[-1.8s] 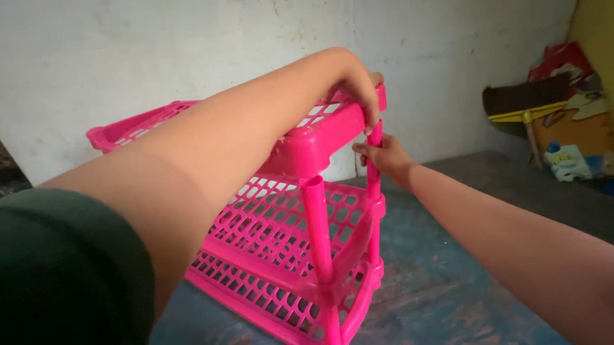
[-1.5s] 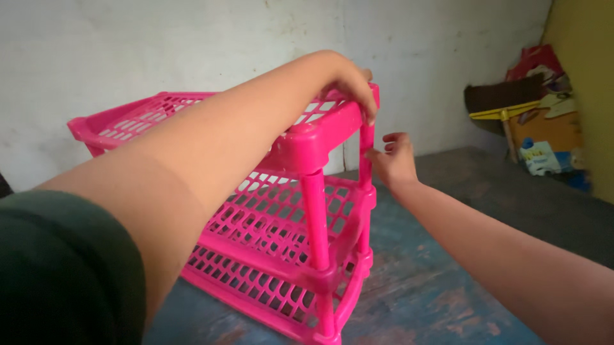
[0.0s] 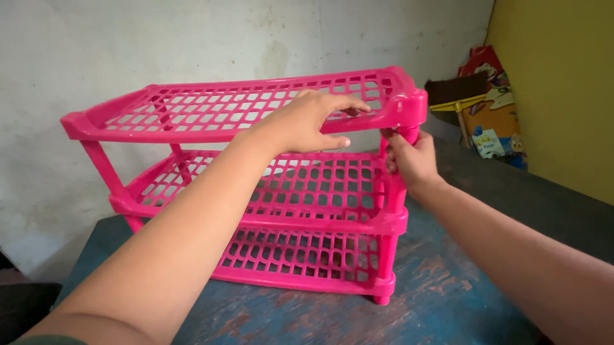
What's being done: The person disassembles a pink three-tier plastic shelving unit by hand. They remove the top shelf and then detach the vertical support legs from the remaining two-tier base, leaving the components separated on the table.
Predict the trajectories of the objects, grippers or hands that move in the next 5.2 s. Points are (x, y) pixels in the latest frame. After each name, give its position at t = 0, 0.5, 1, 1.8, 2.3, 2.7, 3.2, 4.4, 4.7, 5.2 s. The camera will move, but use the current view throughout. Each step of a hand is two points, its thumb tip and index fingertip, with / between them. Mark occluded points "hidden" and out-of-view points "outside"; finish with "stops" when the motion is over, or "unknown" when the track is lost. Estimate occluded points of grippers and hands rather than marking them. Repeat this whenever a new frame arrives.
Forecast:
pink perforated plastic shelf tray: (245, 107) (266, 102) (263, 104) (268, 104) (270, 104) (277, 104) (281, 108) (233, 111) (228, 110) (165, 111)
pink two-tier rack base with legs: (269, 213) (279, 203) (278, 204) (272, 206) (266, 208) (269, 210) (270, 212) (213, 219) (210, 220) (192, 222)
left hand: (345, 148)/(366, 108) (298, 151)/(309, 114) (260, 139)/(272, 120) (290, 135)/(292, 119) (218, 140)/(212, 126) (217, 144)/(209, 129) (214, 149)/(205, 134) (124, 163)/(115, 124) (120, 167)/(110, 120) (114, 168)/(114, 120)
right hand: (387, 130)/(391, 141) (402, 116)/(409, 119) (407, 118)/(441, 108) (330, 118)/(333, 135) (333, 117)/(336, 130) (331, 118)/(337, 130) (284, 132)/(290, 143) (270, 131)/(268, 143) (277, 139)/(275, 147) (146, 189)/(139, 169)

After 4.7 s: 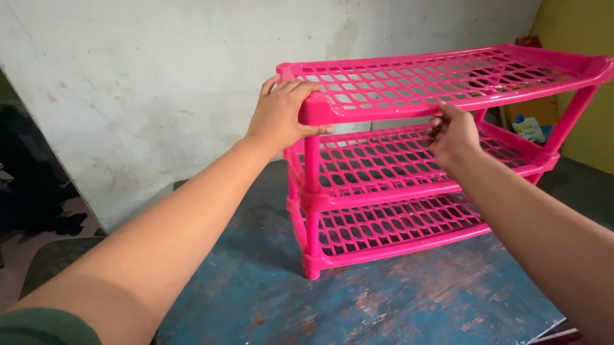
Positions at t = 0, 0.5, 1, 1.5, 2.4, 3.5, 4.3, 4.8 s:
left hand: (333, 134)/(321, 89) (356, 133)/(339, 88) (344, 144)/(334, 98) (333, 132)/(330, 99) (351, 101)/(321, 103) (359, 102)/(330, 102) (356, 81)/(339, 89) (346, 78)/(346, 83)
right hand: (443, 110)/(443, 117) (334, 157)/(324, 138) (311, 144)/(308, 139) (308, 137)/(304, 136) (310, 126)/(317, 123) (310, 132)/(315, 133) (310, 116)/(309, 111) (321, 115)/(316, 123)

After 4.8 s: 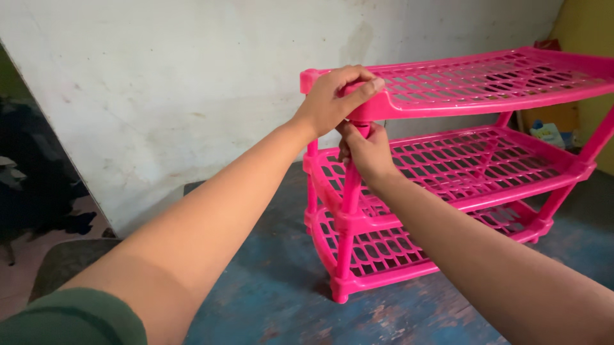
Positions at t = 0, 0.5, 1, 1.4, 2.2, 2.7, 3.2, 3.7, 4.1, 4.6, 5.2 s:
pink perforated plastic shelf tray: (465, 82) (457, 82) (456, 79) (457, 85) (426, 84) (427, 83) (450, 84) (477, 93) (472, 90) (468, 89) (474, 90)
pink two-tier rack base with legs: (436, 194) (430, 195) (430, 194) (431, 198) (417, 205) (412, 207) (412, 207) (412, 207) (406, 206) (412, 202) (411, 200)
left hand: (377, 86)/(374, 90) (368, 96)/(371, 84) (358, 104)/(364, 82) (336, 113)/(341, 81) (298, 148)/(308, 114) (306, 132)/(311, 101) (338, 114)/(339, 76) (369, 122)/(386, 85) (365, 118)/(378, 77) (357, 116)/(368, 91) (351, 115)/(367, 85)
right hand: (344, 123)/(339, 131) (348, 125)/(353, 135) (354, 130)/(355, 138) (354, 137)/(363, 140) (382, 166)/(411, 157) (339, 153)/(355, 139) (346, 144)/(370, 136) (351, 125)/(364, 122) (352, 119)/(355, 114) (358, 112)/(359, 117) (353, 111)/(356, 117)

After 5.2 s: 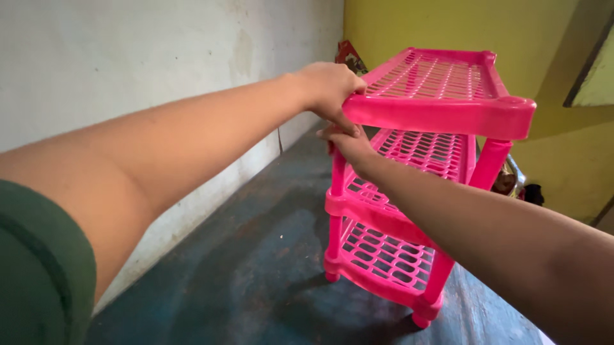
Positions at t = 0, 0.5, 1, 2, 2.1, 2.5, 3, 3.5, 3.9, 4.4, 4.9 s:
pink perforated plastic shelf tray: (439, 84) (435, 85) (441, 85) (405, 87) (413, 95) (410, 106) (409, 101) (412, 86) (408, 88) (404, 76) (452, 52)
left hand: (352, 136)/(349, 101) (347, 129)/(339, 107) (346, 126)/(338, 96) (350, 17)/(350, 26) (354, 28)/(353, 37) (339, 55)/(342, 60) (326, 62)/(338, 63) (301, 80)/(308, 82) (298, 90)/(299, 95) (296, 81)/(311, 102) (434, 166)/(408, 144)
right hand: (322, 133)/(327, 138) (318, 125)/(329, 132) (315, 127)/(323, 132) (319, 136)/(327, 139) (318, 134)/(325, 138) (317, 134)/(325, 140) (347, 142)/(345, 138) (468, 145)/(434, 137) (481, 94)/(441, 90) (491, 70)/(457, 69) (517, 47)/(478, 49)

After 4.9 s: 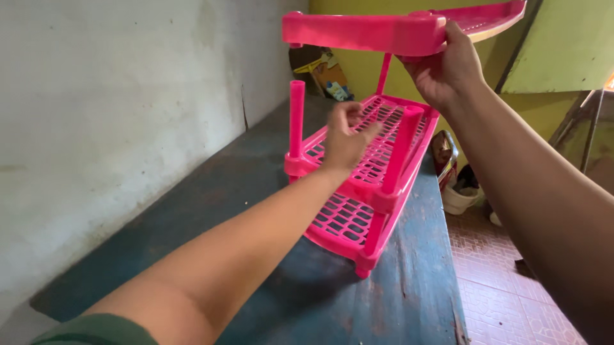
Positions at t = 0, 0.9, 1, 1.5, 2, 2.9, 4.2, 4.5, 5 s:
pink perforated plastic shelf tray: (403, 27) (383, 23) (375, 22) (354, 37) (352, 44) (367, 32) (376, 35) (375, 40) (393, 47)
pink two-tier rack base with legs: (363, 168) (361, 175) (355, 180) (353, 198) (382, 192) (339, 172) (292, 176) stops
left hand: (380, 126)/(359, 107) (314, 129)/(308, 142) (294, 133)/(290, 150) (223, 156)/(218, 173) (297, 161)/(279, 147) (395, 159)/(394, 147) (372, 141)/(366, 134) (396, 108)/(394, 104) (446, 84)/(445, 62)
right hand: (449, 19)/(419, 20) (480, 22)/(452, 22) (473, 24)/(444, 25) (438, 53)/(414, 54) (425, 56)/(407, 57) (445, 44)/(425, 40) (416, 47)/(407, 41) (417, 46)/(409, 41) (426, 55)/(417, 50)

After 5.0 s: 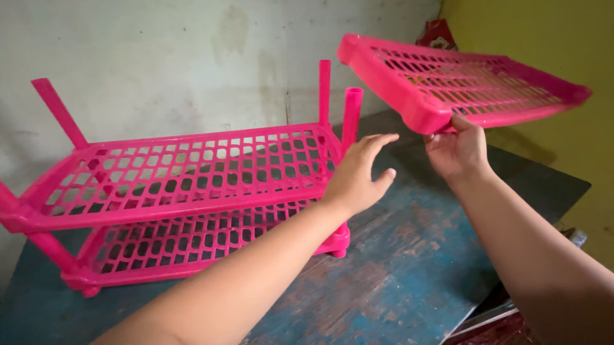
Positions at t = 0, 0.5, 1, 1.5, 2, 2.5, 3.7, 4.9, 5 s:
pink perforated plastic shelf tray: (460, 81) (480, 133) (466, 169) (478, 192) (466, 203) (453, 206) stops
left hand: (392, 172)/(395, 135) (434, 194)/(434, 150) (433, 226)/(432, 188) (424, 238)/(424, 204) (417, 246)/(416, 211) (404, 241)/(402, 203) (315, 181)/(313, 140) (292, 195)/(284, 169) (290, 195)/(283, 171)
right hand: (451, 110)/(439, 98) (456, 157)/(450, 150) (437, 189)/(434, 185) (418, 222)/(412, 222) (411, 238)/(404, 240) (412, 207)/(407, 208) (361, 120)/(382, 97) (345, 98)/(354, 115) (347, 100)/(355, 119)

